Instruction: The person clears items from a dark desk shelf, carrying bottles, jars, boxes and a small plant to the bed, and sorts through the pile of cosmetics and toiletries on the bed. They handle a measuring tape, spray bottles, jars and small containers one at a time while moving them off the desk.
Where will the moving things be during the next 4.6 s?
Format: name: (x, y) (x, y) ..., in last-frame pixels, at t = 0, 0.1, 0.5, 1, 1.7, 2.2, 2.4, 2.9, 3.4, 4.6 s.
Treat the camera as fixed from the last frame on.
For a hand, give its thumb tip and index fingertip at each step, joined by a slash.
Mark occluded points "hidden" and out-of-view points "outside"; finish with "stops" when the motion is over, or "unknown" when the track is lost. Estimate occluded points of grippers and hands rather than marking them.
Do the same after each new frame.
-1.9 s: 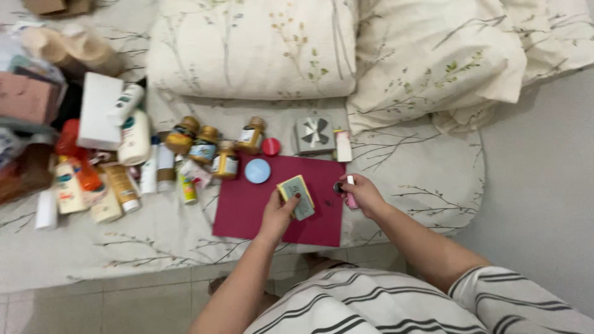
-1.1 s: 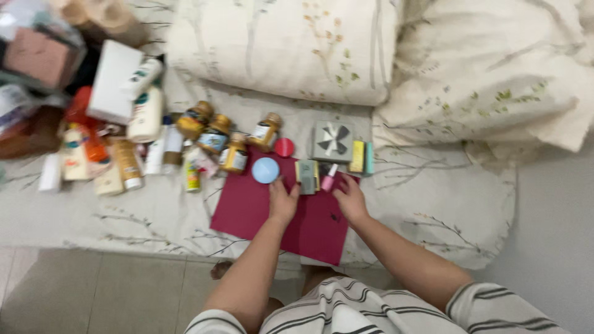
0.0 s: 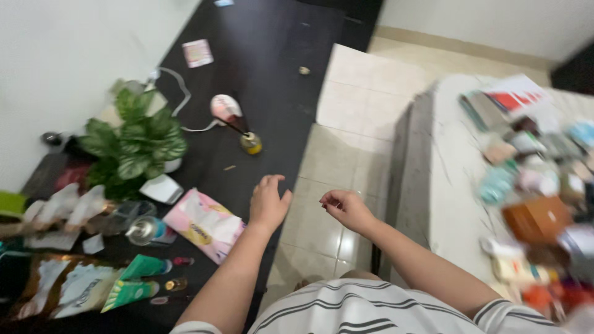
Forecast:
reed diffuser bottle: (251, 143) (251, 143) (245, 140) (267, 135) (281, 148) (402, 218) (482, 285) outside outside outside
pink tissue pack: (206, 224) (206, 224) (206, 224) (200, 235) (226, 217) (298, 205) (361, 216) outside outside outside
left hand: (289, 193)/(281, 179) (277, 187)/(266, 174) (241, 170)/(224, 162) (221, 178)/(198, 169) (249, 224)/(211, 197) (314, 226)/(304, 176) (369, 246)/(378, 193) outside outside outside
right hand: (329, 207)/(325, 203) (314, 193)/(311, 189) (252, 159)/(246, 131) (273, 154)/(267, 142) (286, 165)/(281, 149) (388, 228)/(400, 211) (455, 284)/(478, 274) outside outside outside

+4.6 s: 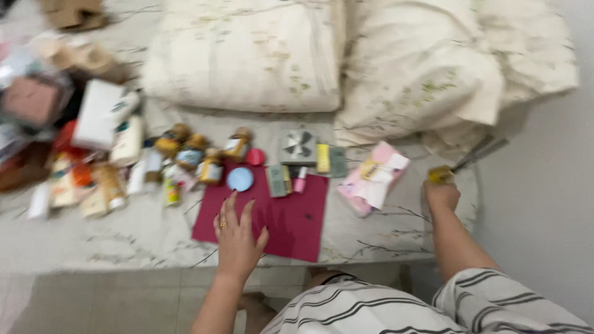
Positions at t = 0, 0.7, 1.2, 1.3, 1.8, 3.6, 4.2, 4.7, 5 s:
reed diffuser bottle: (440, 176) hidden hidden hidden hidden hidden hidden (455, 168) (455, 168)
left hand: (267, 231)/(251, 200) outside outside outside outside unknown
right hand: (426, 182)/(445, 187) outside outside outside outside unknown

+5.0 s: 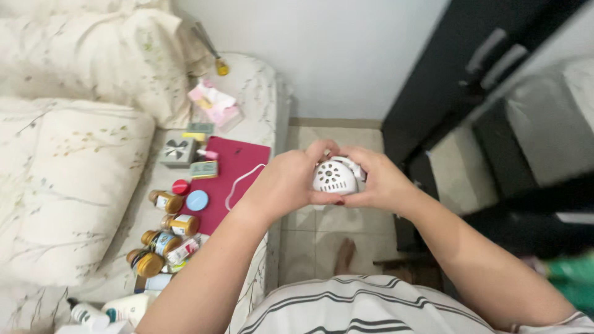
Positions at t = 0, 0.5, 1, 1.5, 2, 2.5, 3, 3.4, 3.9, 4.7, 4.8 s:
small white round device with cord: (335, 177) (287, 51) (240, 42) (231, 82) (235, 89) (225, 78) hidden hidden hidden hidden hidden
left hand: (340, 201)/(333, 150) (285, 68)/(267, 35) (242, 61)/(225, 45) (239, 92)/(221, 85) (237, 97)/(215, 94) (218, 124)/(200, 127) (300, 283)/(294, 296) outside outside outside outside
right hand: (342, 202)/(332, 156) (296, 70)/(283, 43) (250, 55)/(237, 39) (240, 89)/(224, 78) (250, 90)/(223, 77) (225, 86)/(203, 71) (243, 234)/(225, 246) outside outside outside outside

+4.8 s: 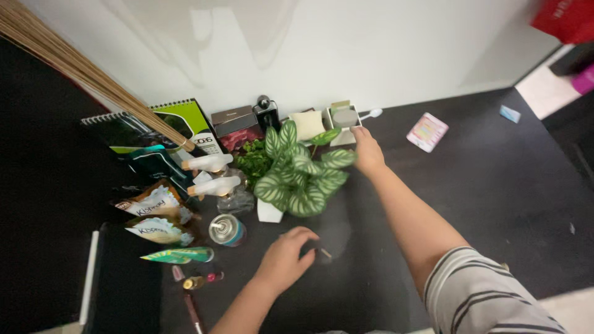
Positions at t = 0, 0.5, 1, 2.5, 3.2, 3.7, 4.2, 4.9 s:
cream box with grey cushion: (343, 122) (358, 149) (365, 187) (359, 216) (362, 254) stops
brown box with cream cushion: (307, 125) (307, 125) (307, 125) (409, 202) (431, 272) (428, 280) (420, 282) (437, 304)
striped-leaf plant in white pot: (302, 173) (302, 173) (302, 173) (375, 172) (409, 225) (410, 223) (353, 167) (345, 179)
left hand: (314, 251)/(315, 237) (366, 195)/(362, 172) (366, 209)/(364, 206) (354, 243)/(358, 237) (363, 260)/(358, 254) (382, 209)/(379, 191) (341, 178)/(337, 176) (327, 194)/(325, 192)
right hand: (350, 151)/(351, 128) (363, 166)/(360, 161) (339, 142)/(331, 107) (406, 229)/(422, 185) (413, 298)/(455, 265) (406, 308)/(455, 275) (401, 312)/(446, 278) (414, 330)/(466, 303)

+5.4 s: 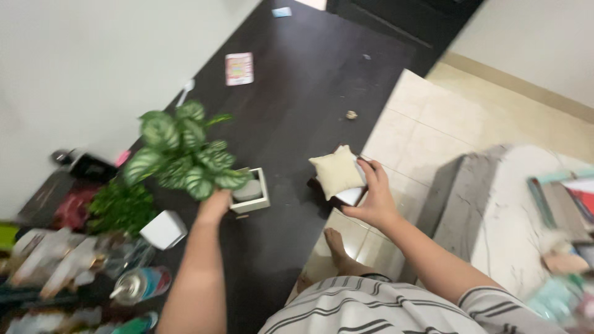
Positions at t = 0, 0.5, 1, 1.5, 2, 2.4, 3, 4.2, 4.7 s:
cream box with grey cushion: (248, 190) (256, 199) (335, 191) outside outside outside outside outside hidden
brown box with cream cushion: (339, 175) (436, 200) (560, 220) outside outside outside outside outside hidden
left hand: (234, 175)/(229, 170) (239, 185)/(235, 181) (303, 179)/(293, 185) (554, 187)/(533, 186) outside outside outside outside (481, 87)/(481, 80)
right hand: (344, 208)/(360, 160) (405, 237)/(437, 191) (497, 255)/(547, 221) outside outside outside outside outside (527, 137)/(525, 128)

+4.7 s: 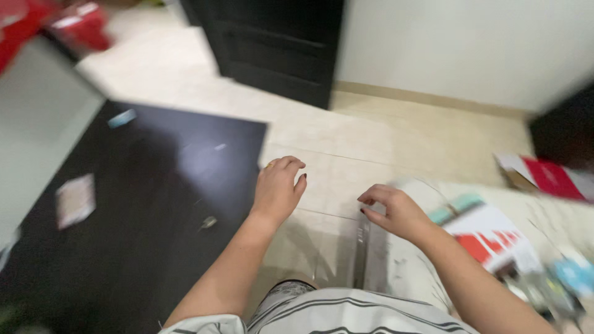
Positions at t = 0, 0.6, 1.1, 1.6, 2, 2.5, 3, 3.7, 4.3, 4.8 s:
small white plastic spoon: hidden outside outside outside outside (32, 257) hidden hidden hidden hidden
pink printed card packet: (75, 200) (75, 200) (75, 200) (75, 200) (75, 200) (96, 220) (125, 224) (138, 232) (221, 231) (418, 303)
small blue sachet: (122, 119) (122, 119) (122, 119) (122, 119) (122, 119) (122, 119) (111, 122) (144, 225) (220, 232) (420, 303)
left hand: (303, 177)/(302, 168) (77, 312)/(69, 304) (51, 306)/(43, 301) (60, 288)/(44, 286) (98, 259)/(80, 260) (85, 267)/(83, 254) (116, 229)/(122, 229) (134, 240)/(139, 239) (213, 246)/(196, 223) (364, 300)/(372, 290)
right hand: (366, 212)/(362, 202) (185, 268)/(178, 261) (112, 247)/(100, 241) (5, 266)/outside (89, 258)/(79, 262) (93, 210)/(85, 201) (102, 128)/(99, 116) (144, 223)/(140, 224) (221, 230)/(222, 227) (424, 309)/(443, 292)

